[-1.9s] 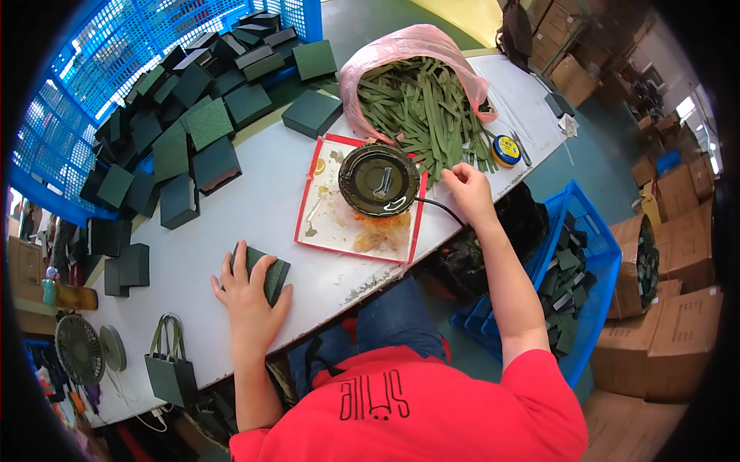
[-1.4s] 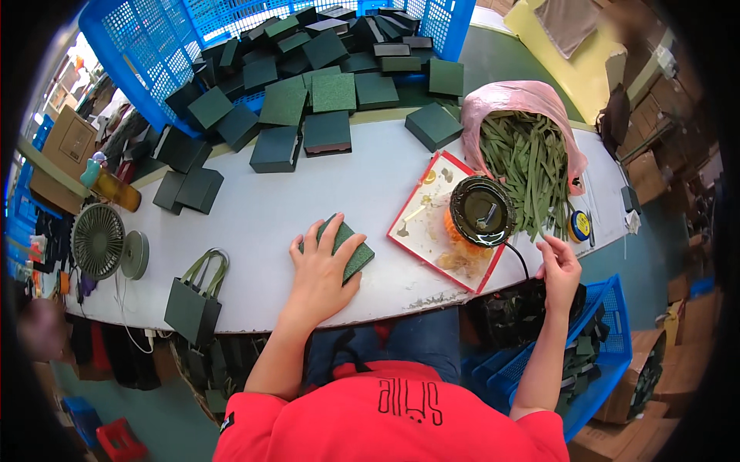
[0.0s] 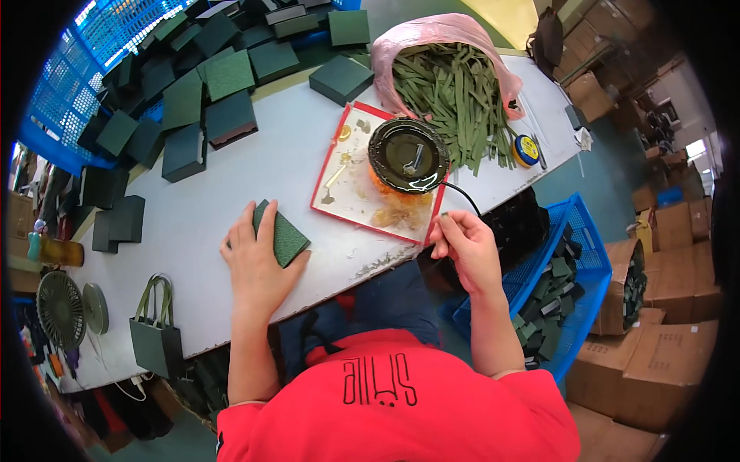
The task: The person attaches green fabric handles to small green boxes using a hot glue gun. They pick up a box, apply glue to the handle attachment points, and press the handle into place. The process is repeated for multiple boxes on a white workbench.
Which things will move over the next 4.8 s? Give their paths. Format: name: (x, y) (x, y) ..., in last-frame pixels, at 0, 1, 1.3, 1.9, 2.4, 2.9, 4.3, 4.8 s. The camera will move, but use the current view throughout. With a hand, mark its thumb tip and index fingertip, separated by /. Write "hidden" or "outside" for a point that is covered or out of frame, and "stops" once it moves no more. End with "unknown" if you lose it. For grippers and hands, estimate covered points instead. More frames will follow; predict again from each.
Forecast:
small dark green box: (280, 233) hidden hidden (309, 246) (329, 274) (338, 283) (304, 285) (328, 284)
green fabric ribbon: (443, 217) (431, 194) (428, 192) (414, 230) (360, 290) hidden (389, 269) (401, 270)
right hand: (444, 219)/(438, 216) (435, 196)/(430, 203) (430, 191)/(429, 202) (418, 235)/(417, 241) (361, 294)/(372, 300) (357, 304)/(376, 310) (464, 230)/(449, 219) (441, 202)/(430, 207)

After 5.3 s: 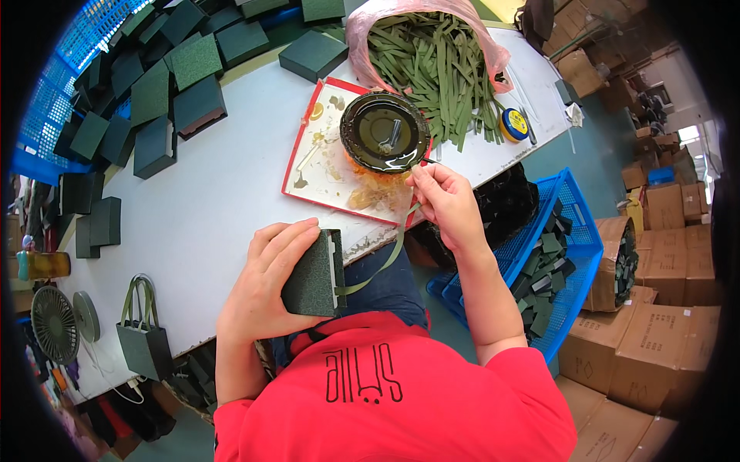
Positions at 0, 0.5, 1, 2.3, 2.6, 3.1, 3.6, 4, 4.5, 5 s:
small dark green box: (312, 274) (311, 272) (317, 286) (307, 287) (316, 293) (313, 290) (308, 286) (234, 241) (218, 239) (226, 241)
green fabric ribbon: (394, 252) (396, 251) (381, 304) (391, 274) (362, 297) (357, 264) (391, 267) (288, 198) (184, 179) (210, 210)
left hand: (320, 306)/(318, 233) (317, 305)/(316, 231) (327, 317)/(326, 232) (314, 316)/(315, 237) (319, 323)/(328, 249) (319, 320)/(320, 240) (318, 319)/(318, 240) (252, 267)/(217, 206) (193, 243)/(187, 237) (239, 267)/(225, 269)
right hand: (415, 168)/(409, 183) (418, 171)/(411, 185) (361, 260)/(366, 273) (397, 227)/(399, 214) (349, 262)/(354, 255) (369, 251)/(372, 243) (413, 212)/(404, 205) (493, 158)/(498, 162) (443, 130)/(449, 140) (459, 142)/(464, 146)

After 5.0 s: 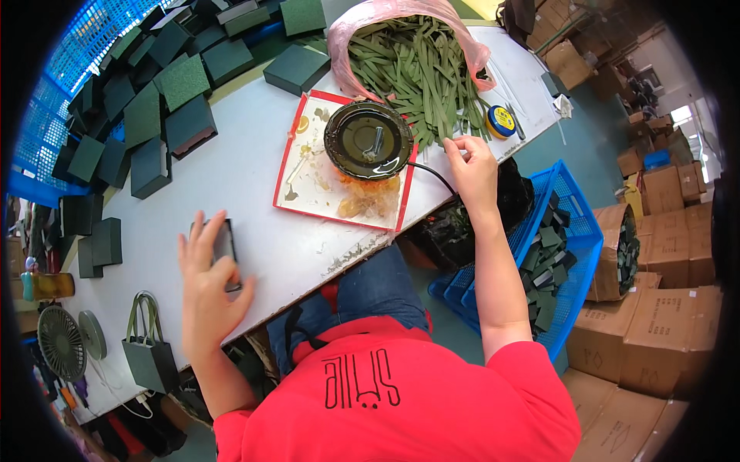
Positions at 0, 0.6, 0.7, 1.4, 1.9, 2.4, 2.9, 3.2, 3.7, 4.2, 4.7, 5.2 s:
small dark green box: (223, 255) (248, 260) (261, 260) (268, 261) (268, 263) (281, 274) (293, 281) (300, 286) (277, 271) (274, 274) (260, 278) (281, 275)
green fabric ribbon: (207, 225) (251, 268) (265, 267) (272, 270) (272, 271) (277, 283) (290, 288) (298, 291) (273, 280) (272, 289) (254, 290) (277, 287)
green fabric ribbon: (453, 135) (447, 184) (418, 190) (393, 178) (391, 177) (342, 263) (318, 296) (317, 292) (314, 284) (352, 262) (350, 257) (363, 258)
left hand: (237, 279)/(223, 282) (264, 292)/(241, 225) (273, 293)/(254, 225) (279, 297)/(266, 227) (280, 296)/(265, 228) (302, 307)/(282, 226) (310, 317)/(295, 231) (313, 315)/(305, 240) (301, 299)/(275, 226) (300, 306)/(269, 229) (283, 309)/(251, 236) (300, 310)/(277, 232)
right hand: (447, 144)/(452, 148) (449, 199)/(447, 207) (426, 203)/(417, 206) (396, 182)/(392, 188) (393, 179)/(396, 189) (349, 264)/(354, 269) (317, 299)/(331, 304) (320, 300)/(339, 311) (351, 288)/(351, 298) (398, 230)/(377, 220) (417, 196)/(404, 199) (393, 180)/(384, 193)

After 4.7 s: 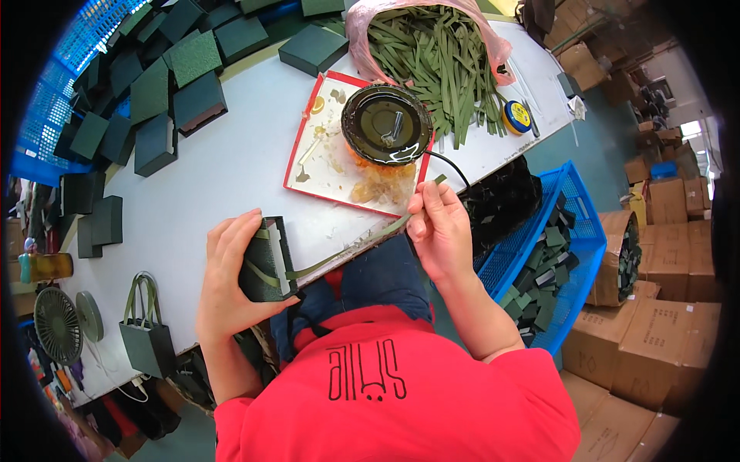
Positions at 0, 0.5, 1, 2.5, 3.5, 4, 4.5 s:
small dark green box: (267, 261) (290, 259) (292, 259) (310, 274) (320, 281) (271, 257) (306, 264)
green fabric ribbon: (260, 274) (285, 272) (287, 271) (299, 283) (312, 294) (260, 270) (300, 280)
green fabric ribbon: (361, 244) (374, 245) (382, 248) (366, 289) (363, 288) (331, 247) (323, 245)
left hand: (289, 294)/(259, 217) (306, 295)/(288, 214) (308, 297)/(293, 213) (321, 310)/(312, 224) (322, 314)/(326, 238) (292, 296)/(258, 212) (315, 305)/(290, 217)
right hand: (433, 185)/(419, 187) (409, 167)/(399, 180) (409, 164)/(403, 181) (341, 242)/(340, 250) (347, 242)/(350, 204) (575, 183)/(565, 172) (378, 221)/(372, 215)

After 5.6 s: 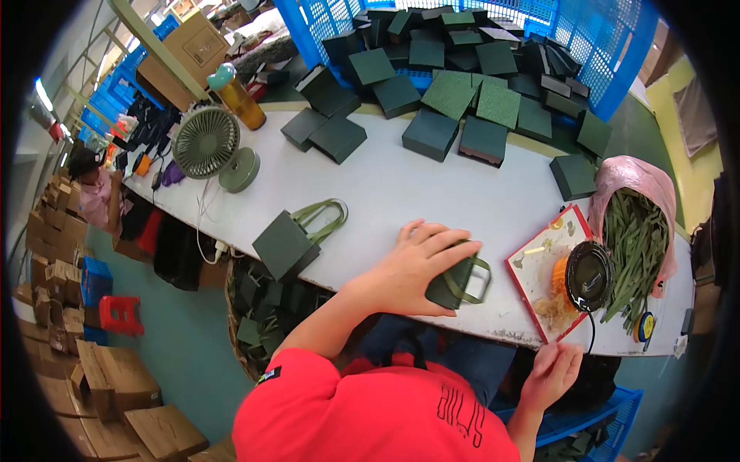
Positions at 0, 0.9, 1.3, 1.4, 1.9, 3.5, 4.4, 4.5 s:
small dark green box: (449, 277) (264, 238) (264, 238) (264, 238) (230, 282) hidden hidden hidden
small dark green box: (338, 139) (338, 139) (338, 139) (344, 136) (484, 209) stops
small dark green box: (303, 129) (303, 129) (303, 129) (303, 129) (303, 129) (429, 251) (433, 264) (433, 265)
left hand: (449, 310)/(476, 245) (382, 213)/(362, 155) (338, 108)/(305, 105) (334, 113)/(302, 113) (258, 165)/(229, 164) (442, 238)/(452, 197) (438, 291)/(451, 239) (436, 293)/(453, 243)
right hand: (572, 345)/(555, 355) (539, 342)/(546, 341) (571, 353)/(565, 348) (573, 351)/(568, 341) (571, 339)/(572, 325) (609, 326)/(603, 329) (578, 368)/(578, 374) (579, 369)/(578, 370)

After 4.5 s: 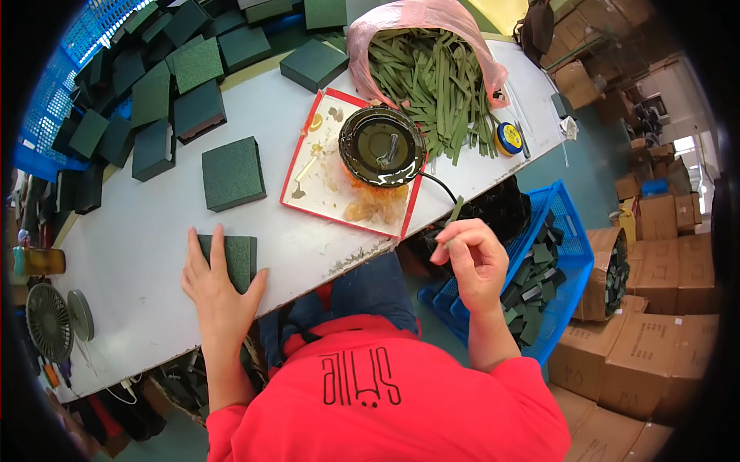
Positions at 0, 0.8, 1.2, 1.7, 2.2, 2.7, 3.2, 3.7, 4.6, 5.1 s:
small dark green box: (229, 263) (259, 272) (259, 272) (265, 270) (290, 285) (292, 287) (282, 278) (291, 275) (280, 281) (294, 278)
green fabric ribbon: (456, 213) (414, 185) (405, 184) (399, 208) (318, 301) (322, 300) (329, 286) (348, 278) (378, 253) (368, 252)
left hand: (256, 281)/(226, 231) (274, 303)/(250, 234) (273, 304)/(249, 235) (285, 300)/(252, 234) (310, 319)/(298, 233) (312, 320)/(301, 236) (305, 307)/(289, 230) (316, 304)/(292, 221) (310, 309)/(282, 232) (313, 309)/(292, 234)
right hand: (451, 241)/(452, 242) (415, 187)/(414, 197) (406, 183)/(410, 197) (400, 212)/(404, 222) (321, 303)/(333, 305) (322, 305)/(336, 308) (341, 279)/(335, 273) (348, 284)/(326, 269) (443, 218)/(436, 211) (424, 205)/(414, 209)

